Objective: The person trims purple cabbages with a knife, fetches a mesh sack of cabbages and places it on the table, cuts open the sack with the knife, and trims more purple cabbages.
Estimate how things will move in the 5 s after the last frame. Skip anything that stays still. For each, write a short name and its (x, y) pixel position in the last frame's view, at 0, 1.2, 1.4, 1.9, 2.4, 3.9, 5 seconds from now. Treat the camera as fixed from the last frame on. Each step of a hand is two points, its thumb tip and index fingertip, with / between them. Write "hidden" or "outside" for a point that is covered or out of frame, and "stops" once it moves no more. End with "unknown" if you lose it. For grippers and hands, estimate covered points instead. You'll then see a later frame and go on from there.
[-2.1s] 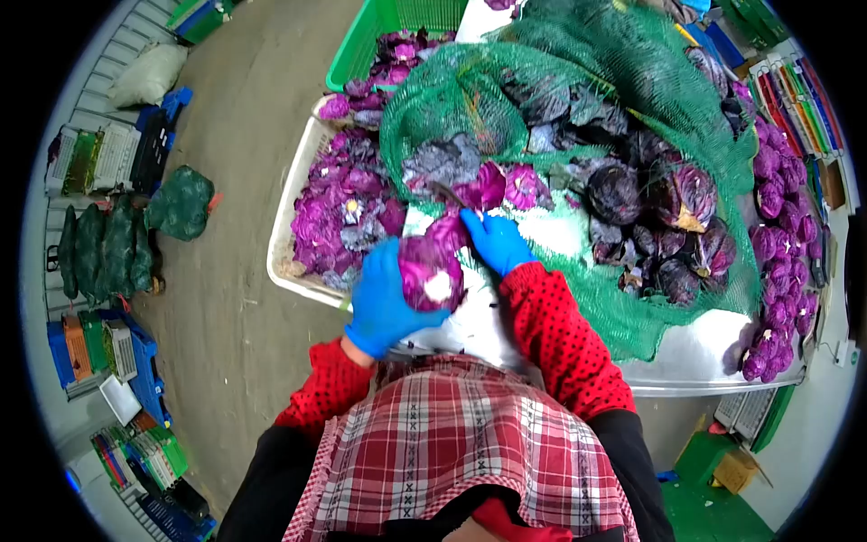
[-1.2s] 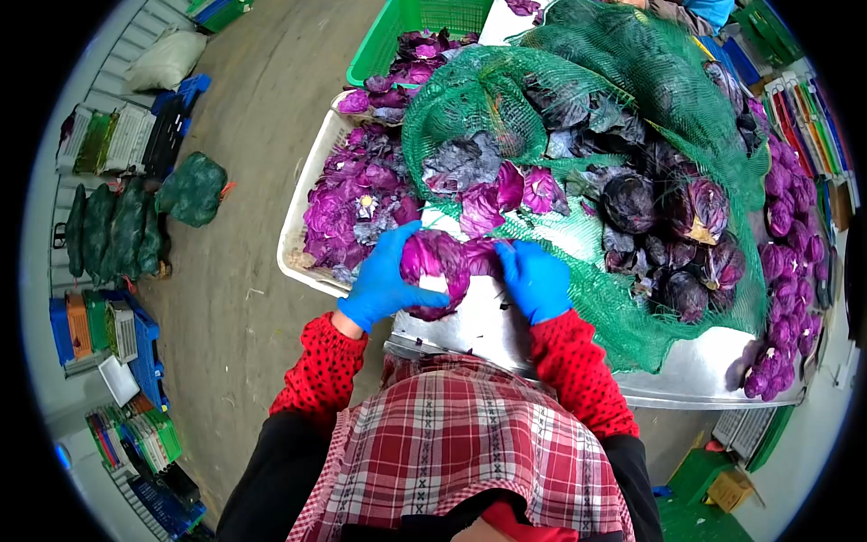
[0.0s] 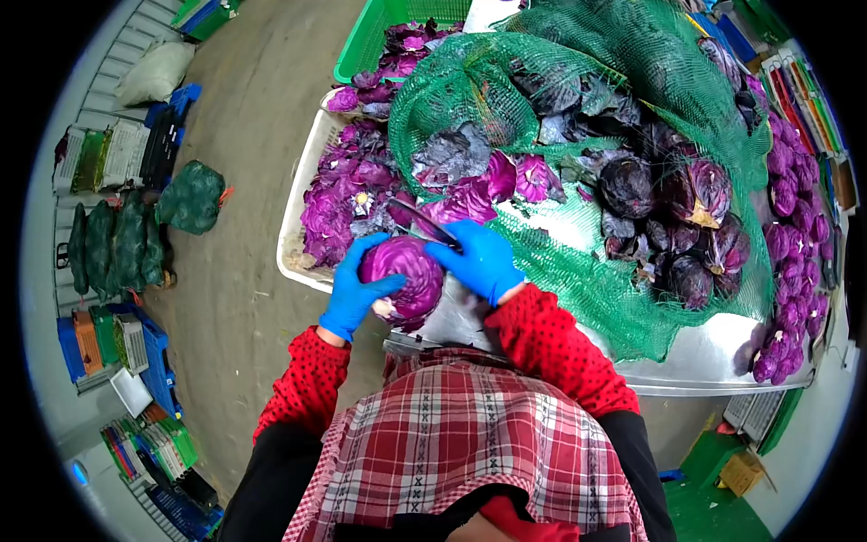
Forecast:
purple cabbage: (402, 279) (406, 268) (406, 272) (415, 272) (422, 278) (445, 279) (437, 273)
curved knife: (433, 225) (442, 254) (429, 254) (428, 248) (442, 236) (447, 268) (487, 259)
left hand: (404, 282)/(385, 237) (384, 247)/(382, 243) (395, 252)/(386, 245) (411, 262)/(387, 244) (438, 289)/(389, 245) (452, 322)/(434, 231) (449, 315)/(404, 243)
right hand: (446, 240)/(453, 230) (427, 288)/(453, 241) (432, 286)/(447, 255) (437, 267)/(448, 250) (462, 264)/(470, 256) (470, 281)/(473, 268) (474, 280)/(475, 261)

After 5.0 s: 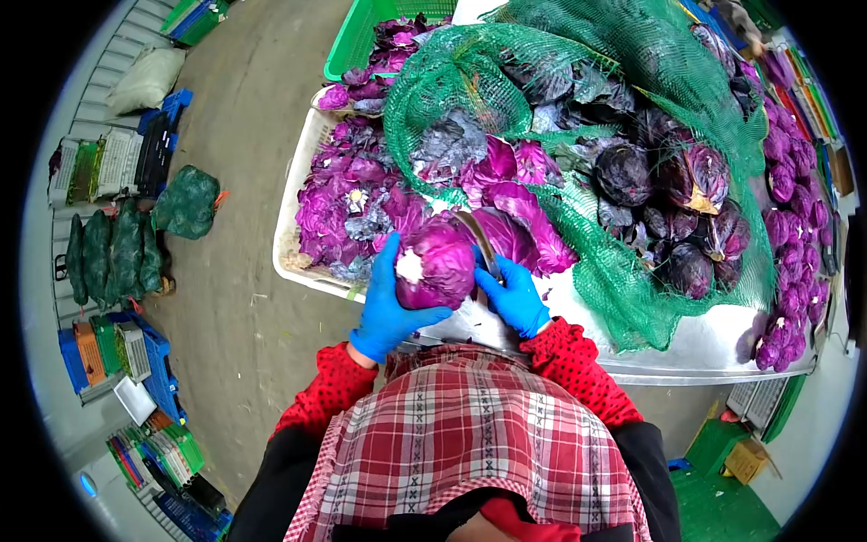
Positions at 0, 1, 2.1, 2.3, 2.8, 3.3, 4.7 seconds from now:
purple cabbage: (435, 267) (460, 269) (470, 270) (466, 274) (461, 289) (432, 289) (465, 291)
curved knife: (485, 251) hidden (479, 253) (492, 240) (520, 214) (463, 273) (551, 288)
left hand: (447, 309)/(399, 237) (492, 305)/(430, 235) (488, 317)/(445, 231) (480, 313)/(444, 236) (470, 330)/(444, 245) (432, 324)/(414, 251) (474, 322)/(444, 247)
right hand: (472, 273)/(473, 254) (480, 250)/(495, 228) (478, 276)/(492, 241) (497, 240)/(511, 241) (512, 216)/(524, 219) (467, 296)/(461, 258) (541, 294)/(549, 297)

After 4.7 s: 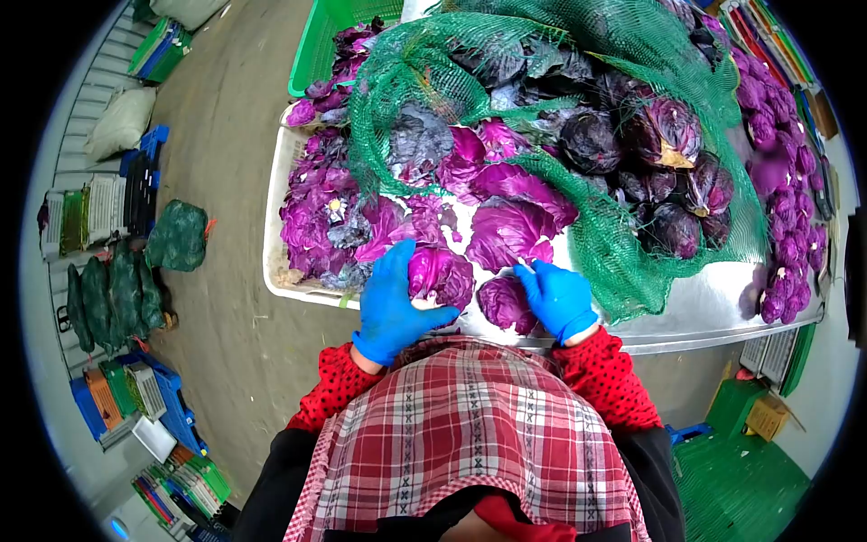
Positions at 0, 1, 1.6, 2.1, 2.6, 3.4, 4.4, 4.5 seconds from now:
purple cabbage: (436, 280) (440, 279) (407, 298) (379, 293) (419, 264) (440, 274) (433, 272) (436, 267)
curved knife: (526, 266) (495, 280) (492, 225) (434, 252) (504, 233) (515, 256) (536, 259) (550, 256)
left hand: (451, 310)/(410, 239) (458, 311)/(419, 241) (415, 315)/(377, 266) (369, 299)/(358, 267) (363, 266)/(390, 226) (401, 269)/(413, 234) (457, 318)/(418, 237) (380, 246)/(422, 222)
right hand: (516, 273)/(526, 275) (493, 298)/(507, 281) (487, 231)/(492, 226) (437, 268)/(434, 235) (473, 266)/(470, 216) (488, 293)/(485, 241) (481, 308)/(499, 245) (485, 301)/(500, 247)

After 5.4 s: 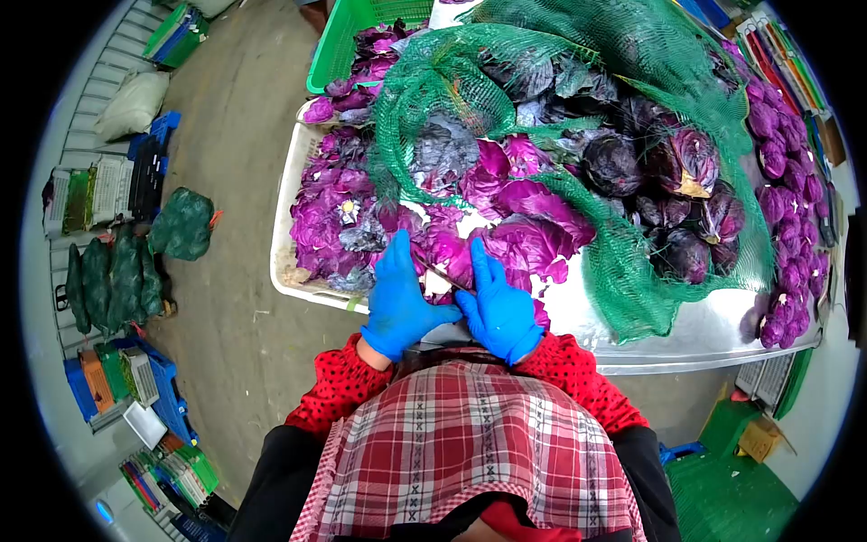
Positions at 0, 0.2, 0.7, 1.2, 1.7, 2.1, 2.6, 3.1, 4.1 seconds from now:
purple cabbage: (433, 275) (436, 273) (437, 275) (440, 270) (438, 280) (445, 281) (435, 285) (405, 291) (394, 290)
curved knife: (447, 279) (432, 251) hidden hidden hidden (466, 252) (452, 252) (439, 252) (428, 270)
left hand: (457, 307)/(399, 230) (467, 303)/(404, 235) (461, 304)/(398, 237) (471, 294)/(405, 226) (448, 312)/(405, 239) (461, 310)/(406, 235) (454, 320)/(412, 249) (409, 306)/(382, 258) (409, 310)/(364, 257)
right hand: (453, 298)/(481, 239) (448, 265)/(476, 231) (469, 265)/(477, 233) (456, 234)/(463, 227) (504, 236)/(521, 221) (477, 272)/(502, 271) (459, 230)/(468, 230) (433, 285)/(433, 263) (419, 293)/(430, 253)

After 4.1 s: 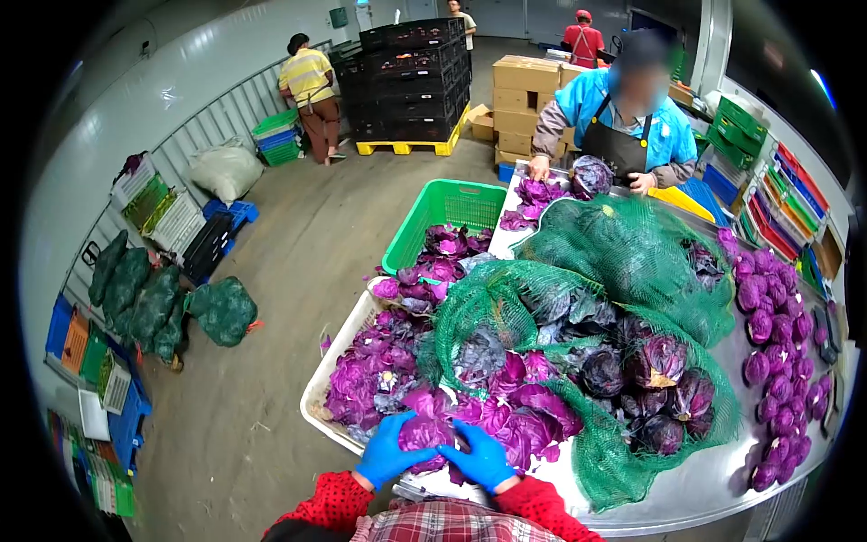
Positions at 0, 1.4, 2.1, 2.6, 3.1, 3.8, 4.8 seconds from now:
purple cabbage: (425, 439) (472, 434) (452, 446) (464, 438) (473, 434) (452, 434) (442, 447)
curved knife: (454, 432) (514, 438) (493, 445) (489, 440) (500, 440) (482, 429) (467, 427)
left hand: (433, 455)/(410, 411) (480, 462)/(453, 401) (435, 426)/(431, 425) (476, 454)/(444, 402) (488, 458)/(457, 405) (459, 454)/(437, 403) (442, 449)/(424, 426)
right hand: (444, 445)/(457, 422) (516, 437)/(493, 443) (472, 454)/(474, 461) (497, 461)/(501, 443) (503, 451)/(509, 446) (483, 439)/(486, 422) (466, 443)/(471, 420)

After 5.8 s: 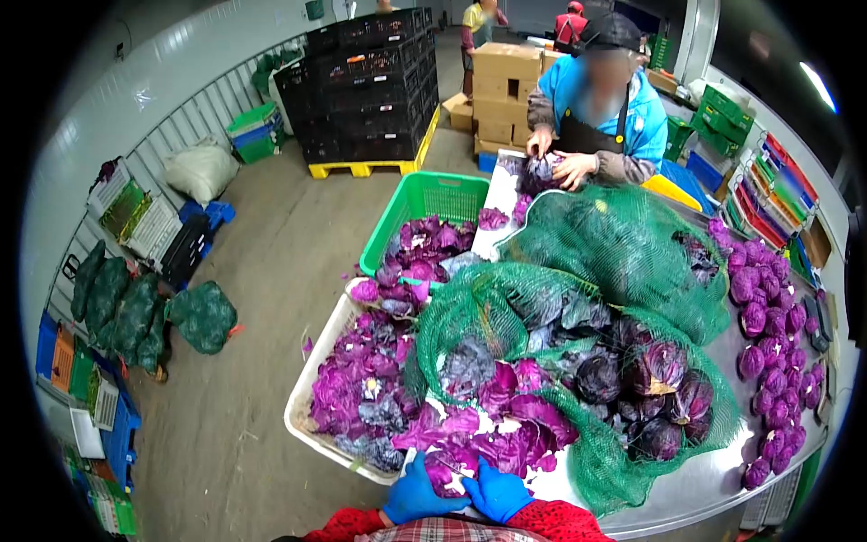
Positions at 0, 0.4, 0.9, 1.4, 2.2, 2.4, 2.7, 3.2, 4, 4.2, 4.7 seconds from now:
purple cabbage: (450, 470) (451, 481) (449, 469) (437, 476) (419, 480) (417, 483) (417, 461) (429, 459) (438, 466) (436, 466) (453, 474)
curved knife: (477, 441) (485, 440) (492, 425) (499, 411) (458, 448) hidden hidden hidden (485, 413) (501, 400) hidden
left hand: (466, 503)/(424, 450) (463, 508)/(428, 456) (463, 493)/(430, 441) (446, 496)/(420, 444) (429, 482)/(407, 446) (422, 483)/(403, 453) (394, 448)/(403, 439) (407, 444)/(423, 434) (415, 449)/(432, 444) (414, 451)/(434, 445) (432, 448)/(454, 447)
right hand: (462, 483)/(482, 458) (475, 454)/(483, 456) (474, 444)/(503, 396) (481, 438)/(499, 426) (441, 474)/(442, 465) (446, 470)/(450, 466) (480, 432)/(495, 417) (470, 463)/(477, 452) (489, 430)/(496, 426) (500, 419)/(510, 418) (492, 449)/(496, 438)

